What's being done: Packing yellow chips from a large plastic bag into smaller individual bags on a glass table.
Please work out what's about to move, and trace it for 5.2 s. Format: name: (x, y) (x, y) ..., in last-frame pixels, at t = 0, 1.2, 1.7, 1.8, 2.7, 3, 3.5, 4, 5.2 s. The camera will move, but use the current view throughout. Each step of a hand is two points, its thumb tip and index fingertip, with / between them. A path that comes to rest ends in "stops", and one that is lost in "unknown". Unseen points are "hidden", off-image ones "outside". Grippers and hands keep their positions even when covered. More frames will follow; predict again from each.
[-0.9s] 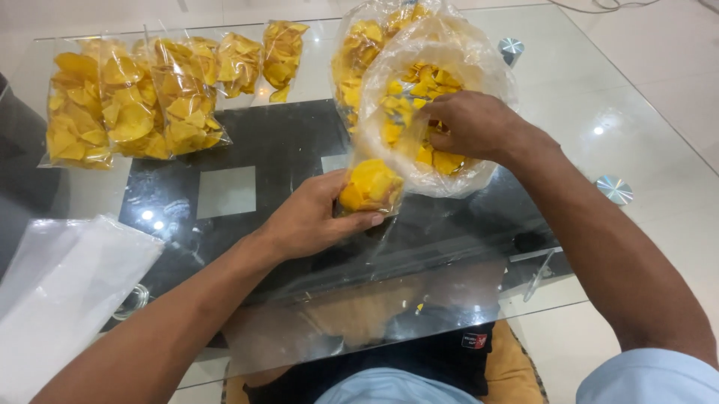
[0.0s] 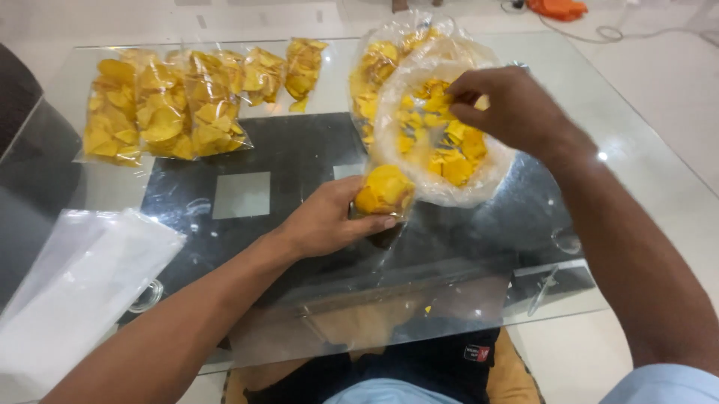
right hand: (453, 110)/(446, 99) (420, 136)/(418, 137) (398, 155)/(392, 147) (396, 159)/(389, 148) (393, 177)/(378, 178) (453, 92)/(439, 93) (459, 143)/(447, 126) (459, 130)/(453, 125) (451, 124)/(423, 105)

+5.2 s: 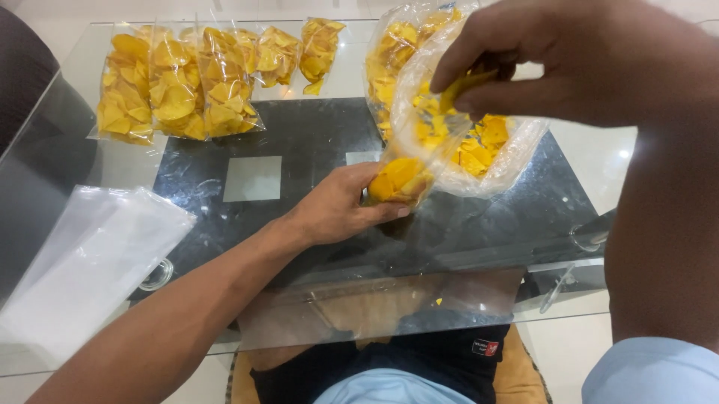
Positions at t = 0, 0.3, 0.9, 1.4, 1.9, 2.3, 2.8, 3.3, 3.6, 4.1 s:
small clear bag of yellow chips: (401, 180) (404, 179) (402, 177) (388, 180) (387, 170) (389, 173) stops
small triangular yellow chip: hidden hidden hidden hidden hidden hidden hidden (478, 124) (488, 58) hidden
left hand: (406, 211)/(405, 191) (406, 210)/(408, 191) (407, 210)/(404, 190) (406, 199)/(404, 180) (400, 202)/(402, 162) (389, 213)/(393, 185) (390, 214)/(392, 187) stops
right hand: (474, 109)/(445, 87) (465, 121)/(438, 113) (423, 124)/(407, 127) (409, 168)/(345, 125) (424, 102)/(408, 51) (486, 150)/(473, 137) (485, 146)/(479, 141) (488, 125)/(481, 115) (500, 49)/(506, 39) (422, 109)/(405, 91)

